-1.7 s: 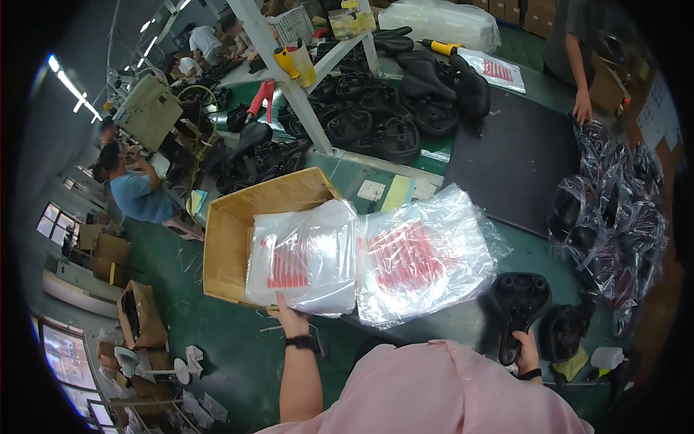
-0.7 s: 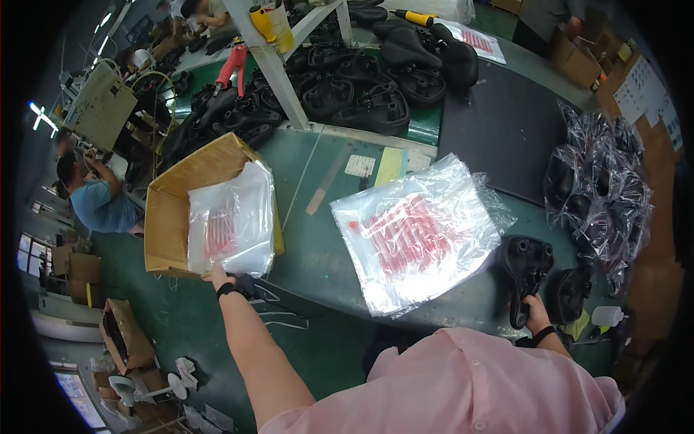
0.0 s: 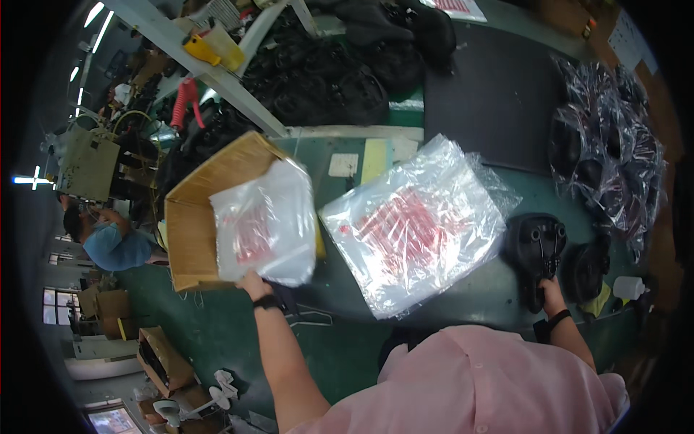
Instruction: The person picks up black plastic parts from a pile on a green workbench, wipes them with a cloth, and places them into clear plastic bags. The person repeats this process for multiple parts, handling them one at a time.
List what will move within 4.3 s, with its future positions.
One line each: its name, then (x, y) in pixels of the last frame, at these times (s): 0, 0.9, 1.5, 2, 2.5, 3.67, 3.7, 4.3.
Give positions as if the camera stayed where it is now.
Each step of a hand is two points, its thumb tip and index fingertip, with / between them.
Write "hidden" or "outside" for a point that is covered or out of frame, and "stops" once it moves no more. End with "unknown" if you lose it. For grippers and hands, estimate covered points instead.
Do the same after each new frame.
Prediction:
black bicycle saddle: (537, 251) (541, 250) (533, 249) (490, 202) (513, 201) (545, 117) (556, 105) hidden
black bicycle saddle: (355, 100) (355, 100) (355, 100) (355, 100) (355, 100) (355, 100) (355, 100) (378, 96)
clear bag with red print: (415, 228) (415, 228) (414, 226) (416, 227) (420, 228) (544, 130) (553, 114) hidden
left hand: (257, 259)/(248, 256) (502, 235)/(491, 204) (478, 210)/(464, 208) (463, 234)/(467, 233) (406, 237)/(407, 239) (474, 239)/(480, 208) (459, 237)/(462, 208) (406, 248)/(411, 227)
right hand: (542, 287)/(542, 276) (540, 290)/(535, 274) (536, 287)/(534, 265) (507, 253)/(496, 229) (514, 249)/(522, 218) (542, 142)/(532, 138) (539, 132)/(530, 129) (393, 104)/(392, 110)

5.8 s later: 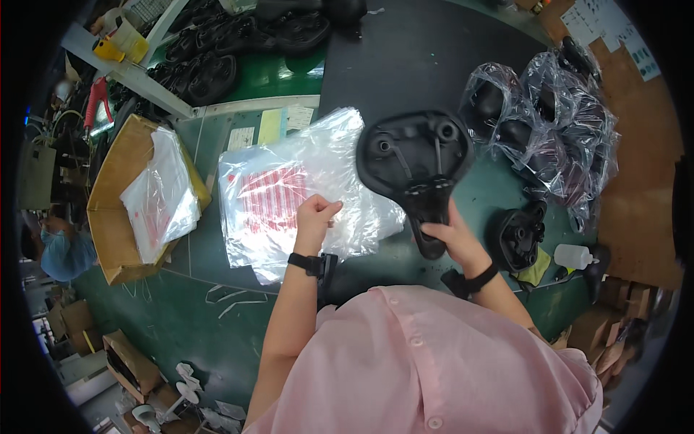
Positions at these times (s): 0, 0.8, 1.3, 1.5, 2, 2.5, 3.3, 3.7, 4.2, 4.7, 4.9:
black bicycle saddle: (418, 168) (331, 192) (493, 87) (460, 19) (460, 19) (460, 19) hidden hidden hidden hidden hidden
black bicycle saddle: (298, 33) (298, 33) (298, 33) (298, 33) (304, 32) (462, 147) (437, 179) (354, 182) (322, 186) (454, 27) (454, 27)
black bicycle saddle: (213, 78) (213, 78) (213, 78) (213, 78) (213, 78) (213, 78) (213, 78) (213, 78) (213, 78) (213, 78) (234, 67)
clear bag with red print: (304, 195) (311, 189) (488, 90) (464, 21) (464, 21) (464, 21) hidden hidden hidden hidden hidden
clear bag with red print: hidden hidden (305, 196) (305, 196) (305, 196) (305, 196) (302, 196) (282, 202) (314, 189) (450, 25) (450, 25)
left hand: (336, 205)/(331, 208) (318, 239)/(324, 232) (364, 245)/(369, 226) (329, 234)/(330, 224) (329, 241)/(333, 235) (341, 202)/(331, 191) (324, 201)/(327, 206) (303, 197)/(306, 192) (384, 271)/(396, 260) (334, 224)/(327, 198) (336, 233)/(332, 207)
right hand: (422, 228)/(423, 193) (372, 224)/(360, 196) (482, 98)/(472, 93) (432, 49)/(422, 49) (318, 40)/(314, 49) (485, 127)/(467, 116) (449, 226)/(458, 190) (393, 243)/(403, 189) (366, 225)/(366, 203) (380, 48)/(376, 49) (264, 58)/(268, 67)

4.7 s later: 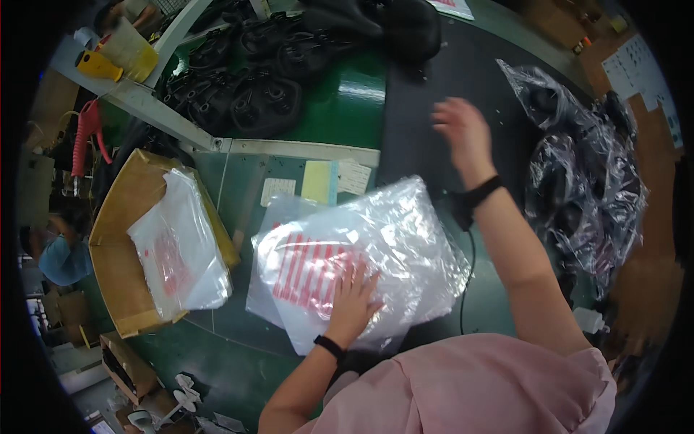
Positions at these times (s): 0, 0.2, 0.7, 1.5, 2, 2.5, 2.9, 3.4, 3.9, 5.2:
black bicycle saddle: (266, 105) (277, 95) (405, 177) (486, 290) (483, 305) (413, 321) (422, 286) (538, 128) (507, 73) hidden
black bicycle saddle: (307, 54) (307, 54) (307, 54) (307, 54) (307, 54) (307, 54) (307, 54) (307, 54) (383, 93) (461, 301)
clear bag with red print: (352, 266) (352, 266) (352, 266) (357, 284) (357, 303) (357, 310) (430, 292) (536, 126) (512, 77) hidden
clear bag with red print: hidden hidden hidden hidden hidden hidden hidden (350, 271) (350, 271) (336, 257)
left hand: (384, 300)/(381, 273) (384, 308)/(382, 280) (381, 302)/(380, 275) (387, 300)/(382, 300) (398, 287)/(401, 286) (353, 289)/(361, 288) (405, 361)/(413, 352) (419, 324)/(414, 287) (411, 307)/(396, 273) (375, 293)/(374, 297)
right hand: (463, 106)/(455, 104) (313, 83)/(315, 94) (449, 179)/(453, 157) (489, 315)/(493, 289) (473, 347)/(483, 296) (442, 334)/(443, 304) (442, 319)/(438, 302) (503, 134)/(492, 128) (417, 88)/(423, 101) (483, 352)/(471, 331)

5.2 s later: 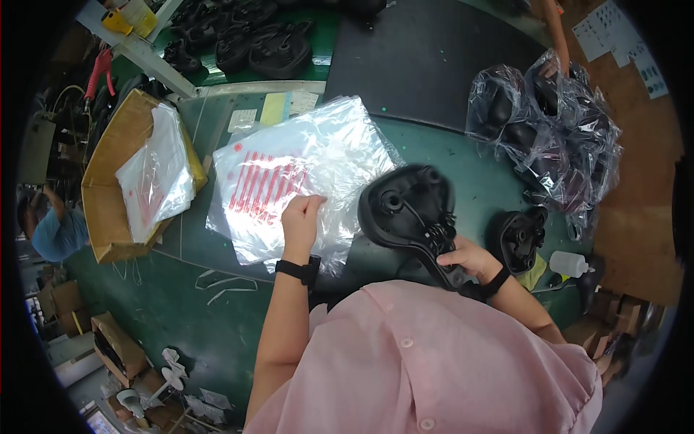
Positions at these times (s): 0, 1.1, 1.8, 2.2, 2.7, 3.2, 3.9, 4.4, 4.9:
black bicycle saddle: (412, 217) (333, 202) (495, 62) stops
black bicycle saddle: (517, 237) (517, 237) (517, 237) (517, 237) (517, 237) (517, 237) (517, 237) (517, 237) (536, 221)
clear bag with red print: (293, 187) (318, 194) (503, 60) stops
pile of bagged saddles: (548, 132) (548, 132) (548, 132) (566, 147) (555, 138) (549, 122) (553, 119) (535, 78) (564, 117)
left hand: (317, 198)/(320, 205) (322, 226)/(335, 219) (422, 191)/(440, 154) (508, 162)/(546, 153) (517, 114)/(540, 91) (558, 84)/(564, 62) (532, 92)/(553, 90) (507, 47)/(522, 39) (556, 206)/(561, 186)
right hand: (436, 259)/(423, 241) (380, 230)/(376, 201) (487, 73)/(489, 69) (568, 200)/(563, 209) (575, 166)/(578, 171) (560, 105)/(560, 102) (566, 177)/(566, 165) (583, 95)/(587, 93) (584, 191)/(595, 167)

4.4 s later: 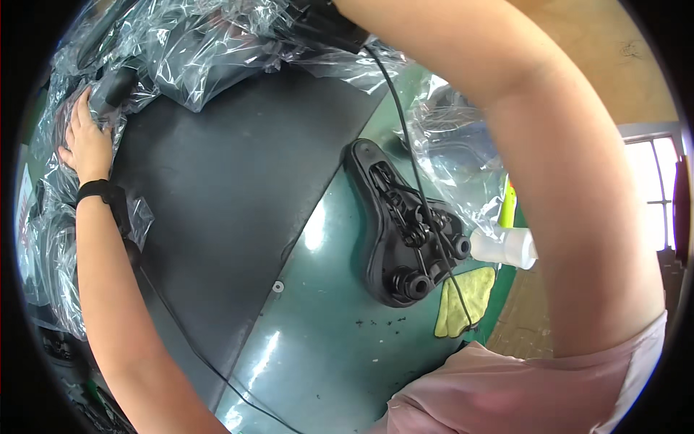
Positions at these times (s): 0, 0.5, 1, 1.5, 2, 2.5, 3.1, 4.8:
black bicycle saddle: (406, 233) (408, 237) (386, 236) stops
pile of bagged saddles: (179, 54) (243, 69) (223, 39) (207, 42) (208, 45) (145, 71) (238, 93) (227, 8)
left hand: (99, 124)/(89, 90) (416, 289)/(389, 243) (259, 123)/(275, 51) (204, 61)/(191, 29) (246, 401)/(211, 377) outside outside outside
right hand: outside (440, 137)/(418, 75) (422, 131)/(399, 85) outside outside (94, 218)/(67, 181) (140, 395)/(97, 338) (106, 394)/(102, 407)

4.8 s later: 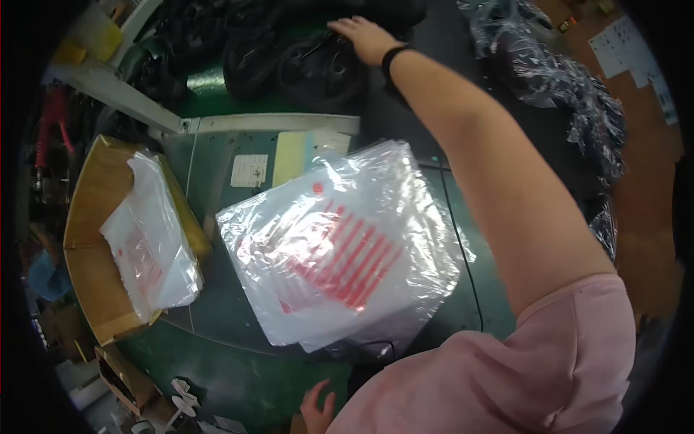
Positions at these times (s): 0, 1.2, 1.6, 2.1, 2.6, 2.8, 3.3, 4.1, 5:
black bicycle saddle: (320, 72) (513, 247) (517, 267) (407, 228) (431, 259) (407, 295) (487, 204) hidden hidden
black bicycle saddle: (252, 60) (252, 60) (252, 60) (252, 60) (252, 60) (252, 60) (252, 60) (295, 91) (503, 226)
clear bag with red print: (342, 250) (342, 243) (340, 240) (328, 254) (336, 271) (366, 255) (476, 209) hidden hidden
left hand: (335, 393)/(329, 381) (413, 276)/(399, 251) (383, 246)/(369, 259) (387, 261)/(382, 259) (322, 257)/(334, 249) (346, 276)/(353, 261) (490, 328)/(501, 303) (301, 268)/(281, 241) (374, 243)/(371, 257)
right hand: (361, 40)/(331, 23) (495, 283)/(521, 258) (496, 291)/(486, 279) (406, 273)/(401, 246) (446, 287)/(456, 254) (439, 288)/(432, 265) (488, 247)/(480, 237) (349, 84)/(343, 66) (493, 271)/(513, 243)

